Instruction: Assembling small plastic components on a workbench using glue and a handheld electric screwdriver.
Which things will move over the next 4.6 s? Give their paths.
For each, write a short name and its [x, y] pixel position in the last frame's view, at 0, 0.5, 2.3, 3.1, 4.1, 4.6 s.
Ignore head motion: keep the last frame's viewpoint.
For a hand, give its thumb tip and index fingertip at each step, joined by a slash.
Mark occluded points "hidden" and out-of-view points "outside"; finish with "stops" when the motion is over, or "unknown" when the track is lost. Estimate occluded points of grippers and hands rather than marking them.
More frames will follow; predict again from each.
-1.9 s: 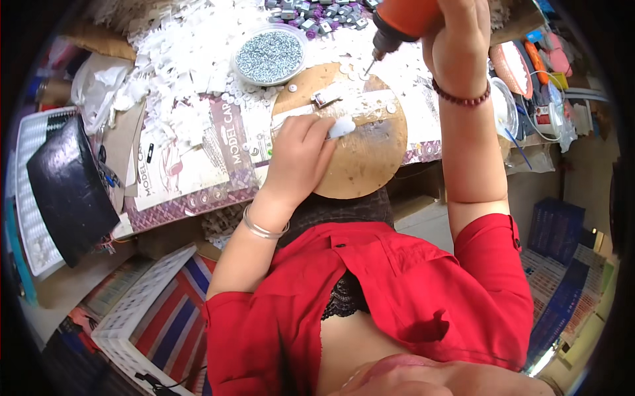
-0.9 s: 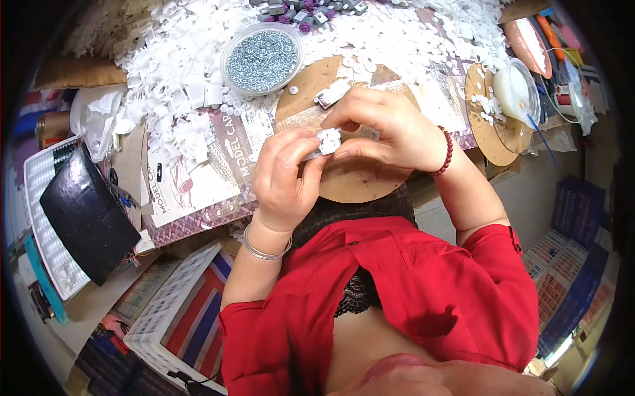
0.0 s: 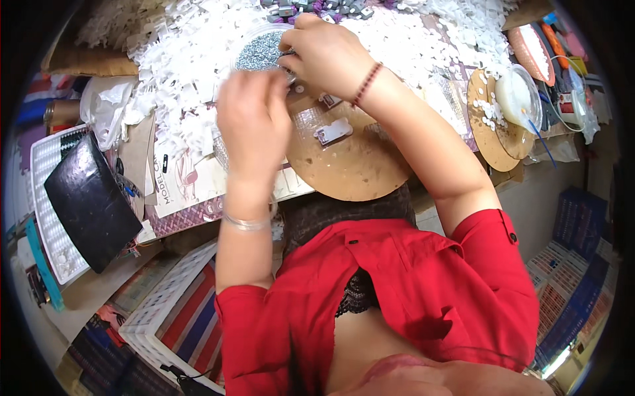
orange electric screwdriver: hidden hidden [456, 31] [480, 53] [467, 52] outside
white plastic gearbox with motor: [330, 100] [330, 100] [343, 111] hidden [345, 113] [236, 233]
left hand: [283, 83]/[281, 80] [256, 56]/[250, 57] [351, 122]/[338, 91] [357, 129]/[345, 126] [351, 124]/[338, 88] [239, 178]/[222, 156]
right hand: [285, 56]/[288, 51] [349, 74]/[349, 71] [364, 74]/[361, 13] [480, 90]/outside [404, 95]/[383, 13] unknown

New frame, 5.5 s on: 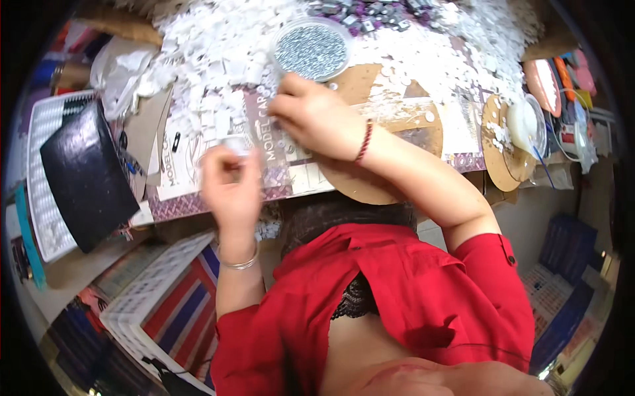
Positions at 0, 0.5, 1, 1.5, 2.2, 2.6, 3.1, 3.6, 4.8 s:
orange electric screwdriver: [440, 19] [399, 22] stops
white plastic gearbox housing: [236, 148] [318, 174] [367, 127] [366, 116] [364, 115] [364, 115] [364, 115] [365, 115] [357, 117]
left hand: [255, 153]/[240, 161] [315, 181]/[313, 165] [357, 131]/[357, 122] [363, 123]/[363, 106] [377, 153]/[374, 137] [371, 151]/[369, 136] [359, 127]/[353, 109] [361, 124]/[357, 108] [297, 104]/[293, 101]
right hand: [276, 122]/[268, 114] [255, 120]/[242, 105] [427, 123]/[431, 117] [385, 125]/[383, 119] [400, 87]/[404, 84] [390, 159]/[386, 145] [418, 105]/[420, 98] [394, 108]/[393, 102] [343, 85]/[344, 83]

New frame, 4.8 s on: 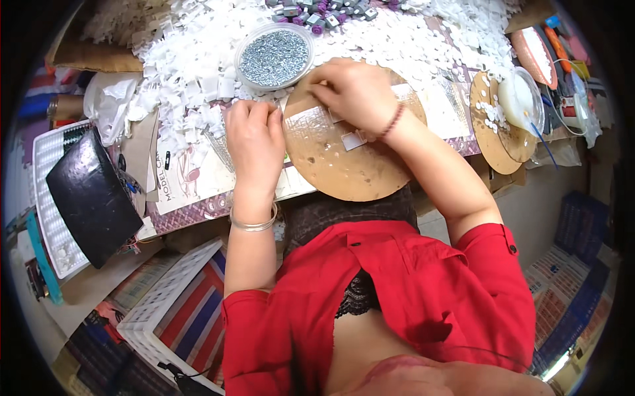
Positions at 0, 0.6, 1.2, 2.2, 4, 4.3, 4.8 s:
white plastic gearbox housing: [336, 116] [345, 112] [347, 113] [353, 117] [352, 104] [353, 106] [337, 108]
small gray and purple motor: hidden hidden hidden hidden hidden [370, 55] [362, 100]
left hand: [275, 111]/[271, 109] [335, 136]/[340, 115] [336, 135]/[344, 114] [352, 129]/[345, 120] [337, 114]/[338, 103] [334, 109]/[337, 99] [340, 153]/[354, 134]
right hand: [317, 86]/[319, 83] [350, 102]/[360, 97] [356, 108]/[355, 101] [370, 117]/[367, 107] [339, 21]/[351, 26] [368, 58]/[367, 46] [411, 134]/[415, 121]

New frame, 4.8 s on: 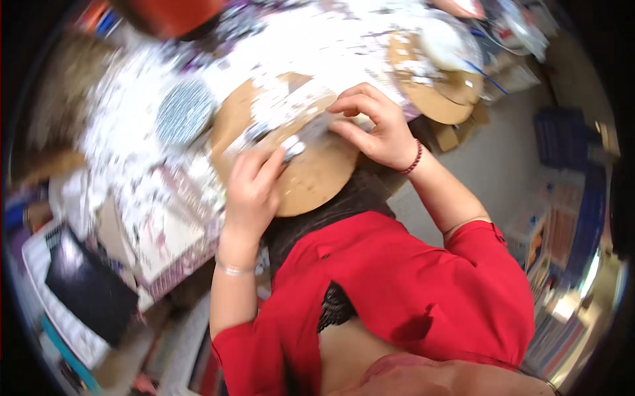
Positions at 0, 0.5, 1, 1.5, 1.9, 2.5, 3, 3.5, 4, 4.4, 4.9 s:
small gray and purple motor: [272, 116] [282, 158] stops
thin blue brush: [486, 77] [490, 77] [488, 91] [329, 92] [347, 123] [474, 73] stops
left hand: [277, 172]/[281, 150] [269, 169]/[275, 155] [254, 146]/[253, 138] [260, 147]/[256, 144] [281, 174]/[280, 168] [258, 147]/[251, 140] [261, 149]/[252, 138] [272, 147]/[247, 122] [268, 145]/[253, 129] [272, 142]/[262, 126] [272, 138]/[264, 120]
right hand: [335, 127]/[333, 112] [492, 76]/[497, 73] [508, 103]/[503, 97] [349, 84]/[341, 79] [368, 113]/[361, 107] [402, 49]/[404, 37] [363, 9]/outside [274, 134]/[253, 127] [282, 131]/[264, 123] [280, 125]/[278, 113] [278, 122]/[275, 112]

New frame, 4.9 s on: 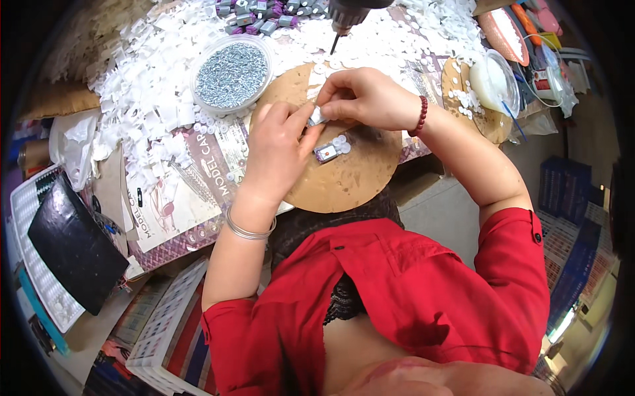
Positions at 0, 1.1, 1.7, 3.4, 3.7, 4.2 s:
white plastic gearbox housing: [316, 118] [300, 108] stops
white plastic gearbox cover: [316, 116] [303, 104] stops
white plastic gearbox cover: hidden hidden [382, 22] [337, 147] stops
left hand: [316, 128]/[313, 108] [303, 123]/[291, 104] [313, 101]/[311, 90] [334, 170]/[320, 139] [332, 160]/[329, 144] [328, 159]/[329, 138]
right hand: [325, 113]/[323, 102] [420, 16]/[423, 15] [395, 23]/[379, 10] [345, 156]/[340, 134] [341, 145]/[346, 129] [348, 148]/[341, 131]

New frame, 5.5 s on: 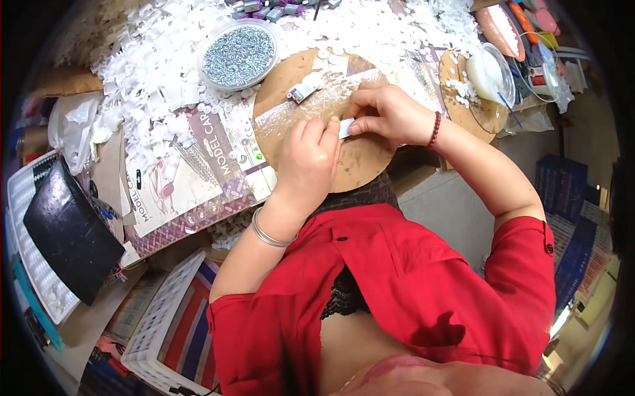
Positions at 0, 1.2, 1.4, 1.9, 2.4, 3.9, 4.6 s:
orange electric screwdriver: outside outside outside hidden hidden hidden [459, 66]
white plastic gearbox housing: [345, 129] [333, 135] [341, 132] [327, 126] [321, 126] [321, 126] [313, 124]
white plastic gearbox cover: [308, 87] [308, 87] [308, 87] [308, 87] [308, 87] [310, 100] hidden
white plastic gearbox cover: [346, 128] [336, 133] [343, 130] [330, 123] [324, 124] [324, 124] hidden
left hand: [336, 143]/[337, 125] [340, 146]/[326, 129] [316, 123]/[341, 138] [329, 134]/[319, 118] [208, 65]/[204, 65] [322, 127]/[300, 88] [323, 126]/[311, 97]
right hand: [353, 130]/[355, 118] [342, 139]/[337, 116] [347, 146]/[342, 115] [386, 90]/[384, 82] [349, 121]/[353, 116] unknown

